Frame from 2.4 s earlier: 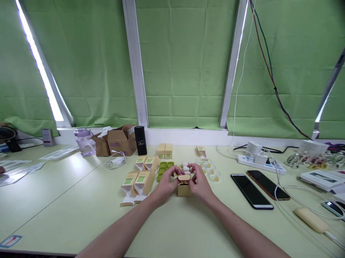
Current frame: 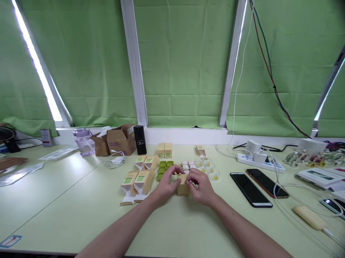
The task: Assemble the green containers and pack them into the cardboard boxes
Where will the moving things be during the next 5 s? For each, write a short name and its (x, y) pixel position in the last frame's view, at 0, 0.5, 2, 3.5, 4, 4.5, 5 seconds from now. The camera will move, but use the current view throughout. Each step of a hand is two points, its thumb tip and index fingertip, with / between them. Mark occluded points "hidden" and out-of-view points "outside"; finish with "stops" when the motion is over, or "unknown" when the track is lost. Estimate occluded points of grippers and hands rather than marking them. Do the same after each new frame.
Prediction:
small tan cardboard box: (183, 185) (183, 186) (185, 184) hidden (176, 149) stops
left hand: (182, 180)/(182, 174) (180, 173)/(179, 173) (185, 191)/(192, 176) (180, 157)/(183, 150) (184, 161)/(184, 154) (184, 158)/(183, 152) (185, 154)/(183, 150)
right hand: (189, 183)/(189, 186) (194, 183)/(185, 172) (197, 172)/(193, 168) (183, 194)/(184, 197) stops

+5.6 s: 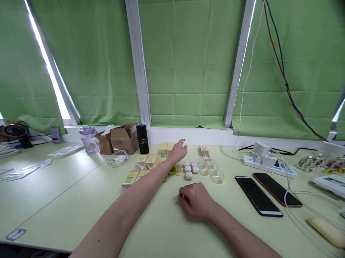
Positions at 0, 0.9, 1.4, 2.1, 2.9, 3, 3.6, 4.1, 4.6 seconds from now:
green plastic container: hidden (164, 177) (167, 180) (183, 178) (184, 174) stops
left hand: (186, 146)/(185, 140) (162, 178)/(162, 175) (160, 181)/(163, 185) (178, 183)/(180, 186) (177, 179)/(182, 169) (177, 178)/(182, 169) (178, 174)/(179, 169) (178, 173)/(178, 173) (177, 174)/(179, 175)
right hand: (183, 200)/(185, 203) (183, 198)/(181, 196) (184, 195)/(183, 192) (187, 185)/(183, 172) (188, 180)/(187, 169) stops

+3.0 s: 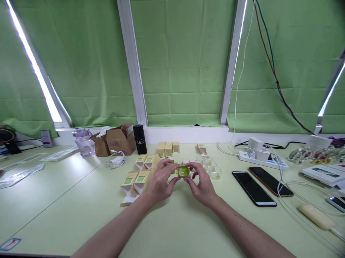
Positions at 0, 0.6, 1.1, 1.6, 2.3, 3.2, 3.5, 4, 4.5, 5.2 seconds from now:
green plastic container: (184, 171) (182, 171) (182, 171) (184, 170) (184, 175) (173, 164) stops
left hand: (177, 176)/(181, 167) (177, 172)/(178, 167) (177, 171)/(177, 171) (176, 172)/(178, 173) (178, 178)/(186, 168) (174, 170)/(172, 159) stops
right hand: (187, 177)/(186, 166) (185, 179)/(184, 165) (186, 180)/(183, 167) (186, 178)/(186, 166) (183, 177)/(183, 171) (177, 188)/(175, 176) (175, 189)/(175, 176) (177, 187)/(175, 178) (184, 189)/(180, 187) (186, 182)/(181, 185)

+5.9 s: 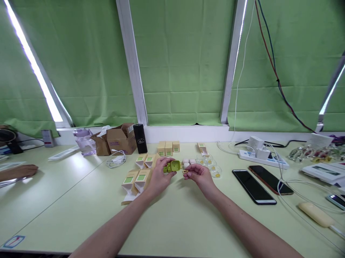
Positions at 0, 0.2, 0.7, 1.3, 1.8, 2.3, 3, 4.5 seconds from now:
green plastic container: (175, 166) (176, 166) (178, 168) (181, 171) (182, 173) (183, 174) (183, 175) (185, 170)
left hand: (174, 172)/(175, 161) (175, 173)/(176, 162) (176, 175)/(178, 163) (179, 176)/(181, 166) (181, 179)/(183, 167) (182, 179)/(184, 168) (183, 180)/(185, 168) (180, 169)/(180, 169)
right hand: (185, 172)/(187, 170) (186, 170)/(189, 169) (190, 166)/(188, 166) (189, 171)/(185, 168) (189, 172)/(185, 172) (188, 173)/(185, 175) (188, 173)/(185, 177) (188, 174)/(185, 164)

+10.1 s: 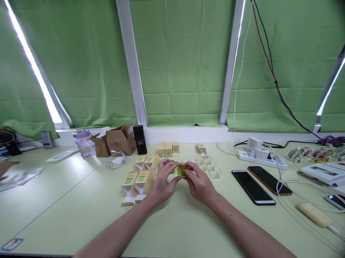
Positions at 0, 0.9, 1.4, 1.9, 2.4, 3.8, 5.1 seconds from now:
green plastic container: (183, 171) (182, 171) (183, 170) (185, 167) (183, 174) (176, 166) (177, 166)
left hand: (179, 175)/(181, 165) (178, 175)/(181, 165) (180, 174)/(181, 163) (177, 173)/(181, 164) (180, 177)/(185, 167) (180, 174)/(174, 162) (180, 174)/(174, 162)
right hand: (188, 176)/(179, 170) (187, 175)/(180, 174) (188, 176)/(180, 171) (189, 169)/(186, 171) (187, 168)/(186, 177) (190, 173)/(188, 170) (187, 170)/(189, 167)

